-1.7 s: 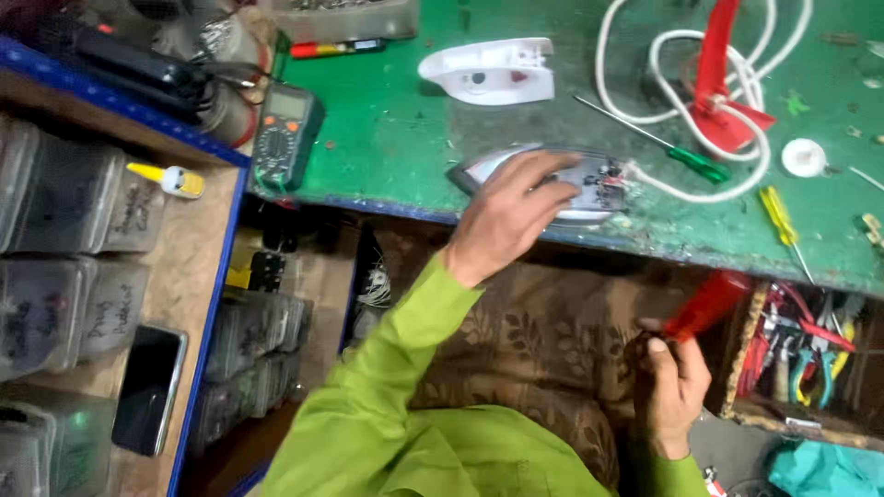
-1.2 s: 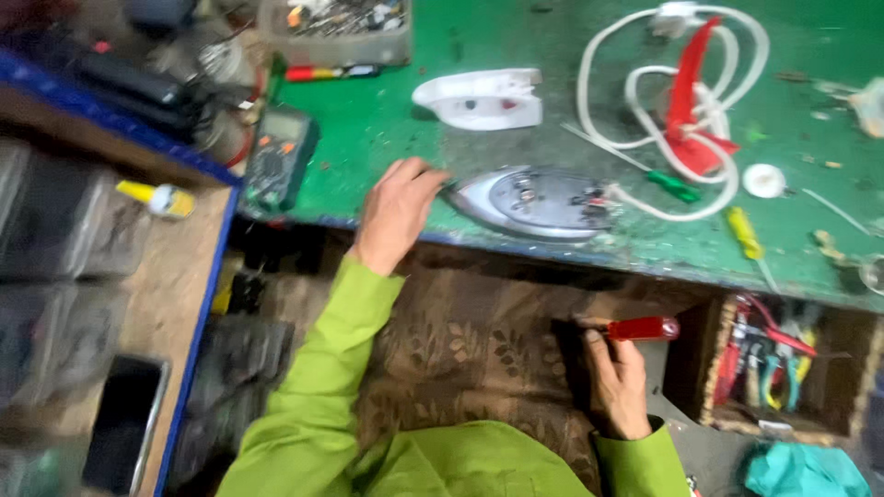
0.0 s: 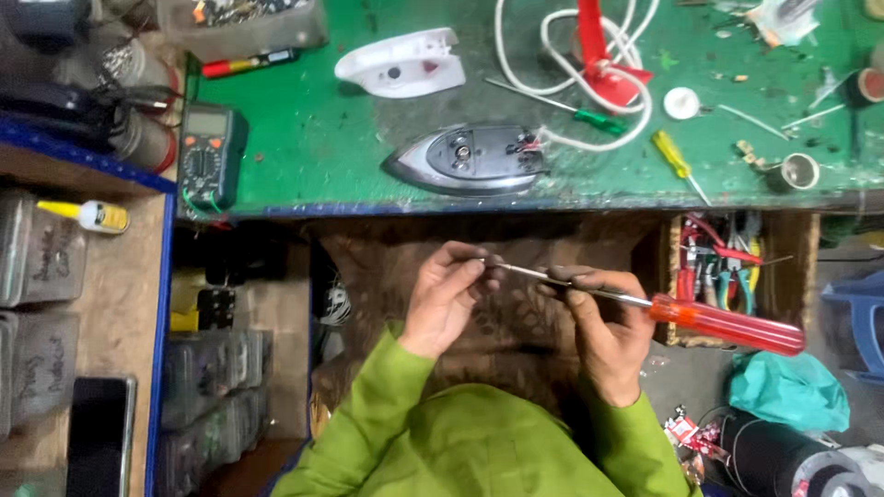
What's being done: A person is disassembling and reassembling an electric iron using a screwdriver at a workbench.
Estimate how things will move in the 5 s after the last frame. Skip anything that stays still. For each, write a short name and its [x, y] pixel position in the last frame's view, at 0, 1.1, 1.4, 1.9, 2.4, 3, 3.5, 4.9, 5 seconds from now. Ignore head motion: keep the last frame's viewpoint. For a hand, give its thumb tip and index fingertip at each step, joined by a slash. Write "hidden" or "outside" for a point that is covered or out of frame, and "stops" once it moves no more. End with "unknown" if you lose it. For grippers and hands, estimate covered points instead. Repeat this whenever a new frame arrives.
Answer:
large red-handled screwdriver: [652, 306] [670, 311] [740, 288] [735, 290] [717, 300] [704, 302] [705, 297] [666, 130] [666, 131]
left hand: [476, 266]/[479, 252] [499, 279]/[501, 264] [498, 192]/[499, 170] [532, 144]/[516, 140] [525, 144]/[506, 144] [529, 144]/[516, 149] [526, 147]/[515, 148] [499, 150]/[517, 153] [502, 149]/[519, 153]
right hand: [562, 289]/[570, 286] [592, 299]/[597, 293] [642, 274]/[655, 265] [647, 275]/[658, 270] [635, 282]/[642, 276] [625, 287]/[631, 282] [625, 283]/[630, 277] [582, 149]/[580, 143] [585, 151]/[581, 145]

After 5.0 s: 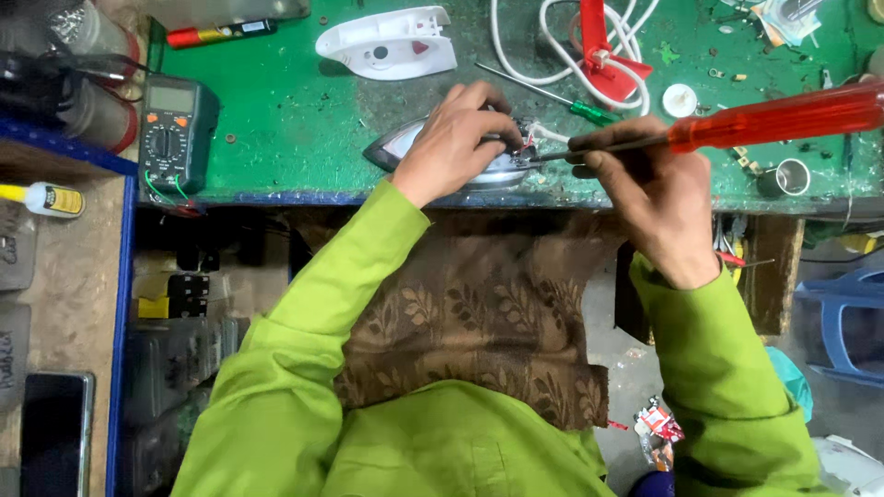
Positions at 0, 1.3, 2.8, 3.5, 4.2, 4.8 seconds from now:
large red-handled screwdriver: [680, 135] [723, 288] [726, 307] [720, 296] [714, 311] [722, 280]
grey electric iron base: [453, 155] [452, 170] [454, 149] [459, 158] [453, 146] [470, 160]
left hand: [500, 142]/[518, 148] [519, 131]/[524, 134] [511, 112]/[520, 110] [528, 115]/[523, 114] [522, 103]/[518, 102] [530, 114]/[527, 95]
right hand: [591, 152]/[587, 145] [615, 278]/[626, 272] [623, 293]/[635, 290] [624, 291]/[619, 282] [627, 305]/[628, 297] [629, 274]/[626, 264]

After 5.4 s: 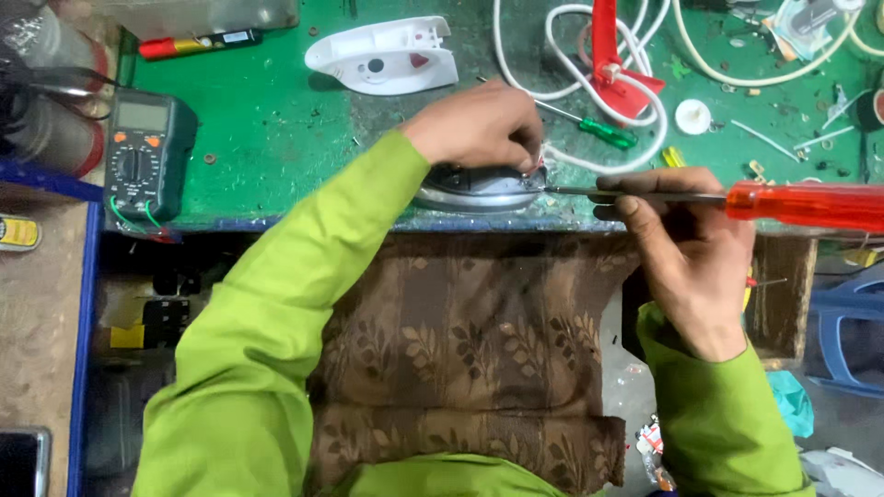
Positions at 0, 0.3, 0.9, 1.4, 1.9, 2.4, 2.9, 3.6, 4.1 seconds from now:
large red-handled screwdriver: [729, 200] [696, 155] [673, 136] [657, 126] [613, 91] [570, 86] [524, 141] [568, 71] [586, 57]
grey electric iron base: [470, 182] [468, 181] [465, 182] [456, 175] [451, 172] [450, 168] [449, 160] [447, 167] [455, 166]
left hand: [535, 169]/[528, 164] [520, 165]/[526, 166] [521, 166]/[523, 164] [518, 175]/[517, 164] [513, 167]/[513, 164] [513, 166]/[512, 162] [514, 159]/[516, 139] [511, 166]/[511, 153] [508, 165]/[515, 153]
right hand: [628, 195]/[632, 186] [603, 163]/[602, 154] [582, 154]/[582, 146] [576, 151]/[577, 140] [550, 143]/[553, 133] [531, 134]/[556, 141] [524, 123]/[543, 138] [529, 116]/[551, 102] [531, 116]/[565, 112]

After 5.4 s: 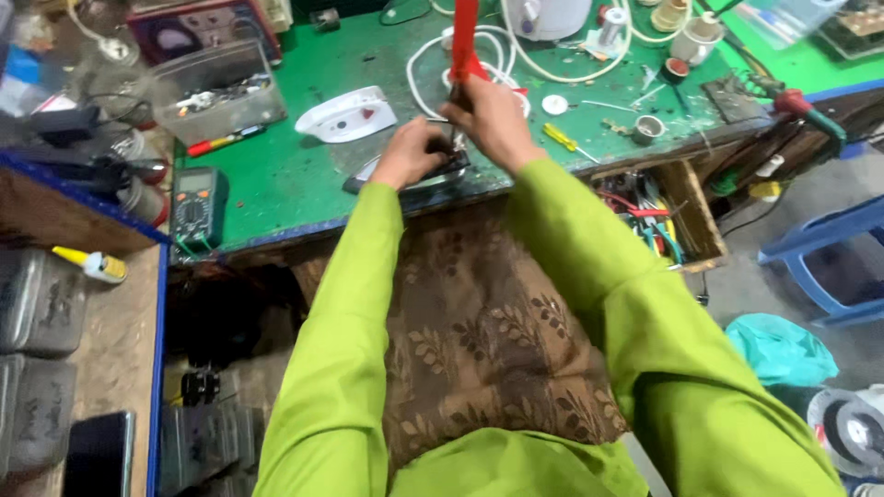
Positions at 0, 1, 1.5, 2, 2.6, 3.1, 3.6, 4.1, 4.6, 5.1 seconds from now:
large red-handled screwdriver: [460, 72] [457, 80] [453, 85] [538, 76] [649, 261] [629, 244] [627, 236] stops
grey electric iron base: [409, 168] [409, 172] [406, 172] [409, 166] [417, 166] [417, 170] [407, 186] [416, 186] [414, 187] [410, 178]
left hand: [443, 158]/[446, 149] [445, 158]/[448, 151] [444, 161]/[446, 153] [437, 151]/[445, 140] [441, 199]/[421, 128] [430, 201]/[412, 135] [424, 220]/[392, 149] [403, 229]/[370, 172] [403, 230]/[369, 173] [395, 211]/[368, 170]
right hand: [442, 107]/[451, 102] [436, 121]/[444, 109] [437, 128]/[446, 113] [487, 128]/[489, 115] [646, 254]/[633, 241] [637, 235]/[619, 221] [565, 238]/[553, 224] [472, 196]/[473, 165] [458, 206]/[467, 172] [462, 187]/[462, 152]

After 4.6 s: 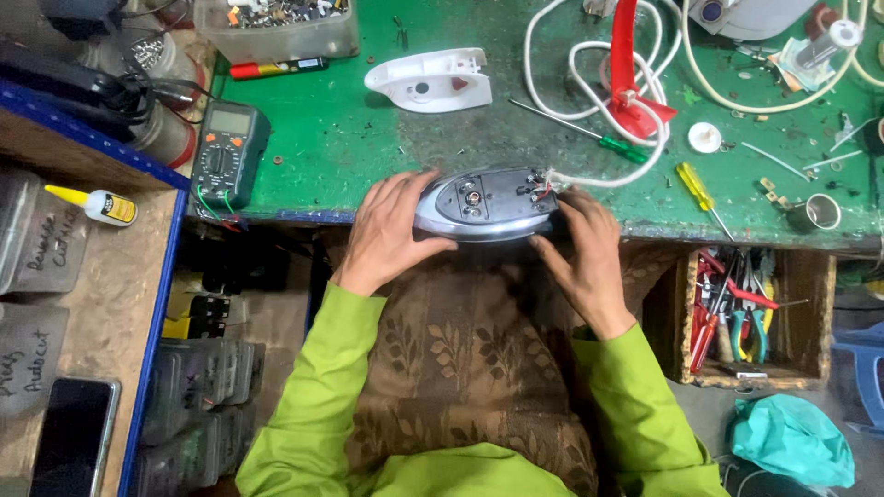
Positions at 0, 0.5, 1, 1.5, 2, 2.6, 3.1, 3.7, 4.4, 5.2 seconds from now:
grey electric iron base: [483, 204] [483, 195] [470, 164] [478, 240] [503, 306] [486, 333] [483, 342] [473, 353] [487, 349] [495, 355]
red iron handle with white cord: [624, 72] [624, 72] [624, 72] [651, 77] [639, 82] [608, 140] [601, 181] [615, 192] stops
left hand: [455, 251]/[435, 173] [453, 234]/[435, 169] [430, 149]/[430, 133] [441, 263]/[414, 242] [463, 346]/[446, 314] [434, 355]/[437, 329] [445, 370]/[442, 335] [415, 392]/[427, 355] [447, 393]/[449, 335] [454, 399]/[445, 349]
right hand: [529, 243]/[554, 204] [542, 224]/[559, 182] [546, 179]/[546, 129] [538, 267]/[549, 216] [562, 317]/[565, 279] [550, 337]/[561, 314] [537, 356]/[554, 333] [537, 354]/[538, 341] [552, 357]/[552, 350] [568, 367]/[573, 355]

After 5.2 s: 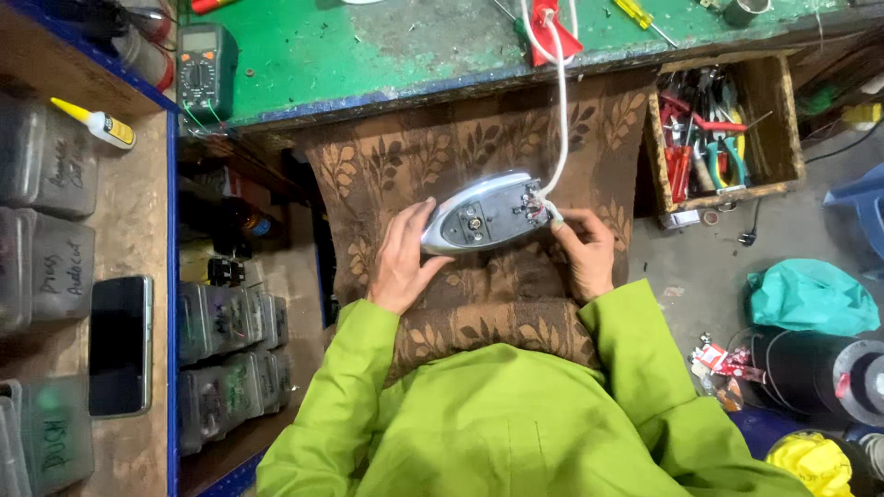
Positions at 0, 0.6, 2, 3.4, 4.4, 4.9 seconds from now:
grey electric iron base: [483, 214] [485, 213] [476, 210] [473, 205] [480, 194] [486, 192]
white plastic iron cover: outside outside outside [361, 91] [351, 123] [394, 133]
left hand: [452, 256]/[432, 201] [450, 255]/[432, 200] [424, 208]/[413, 163] [325, 145]/[346, 145] [378, 179]/[383, 151] [409, 178]/[404, 152]
right hand: [555, 219]/[559, 209] [555, 218]/[559, 210] [541, 211]/[545, 205] [542, 206]/[547, 203] [568, 195]/[571, 185] [668, 186]/[691, 175]

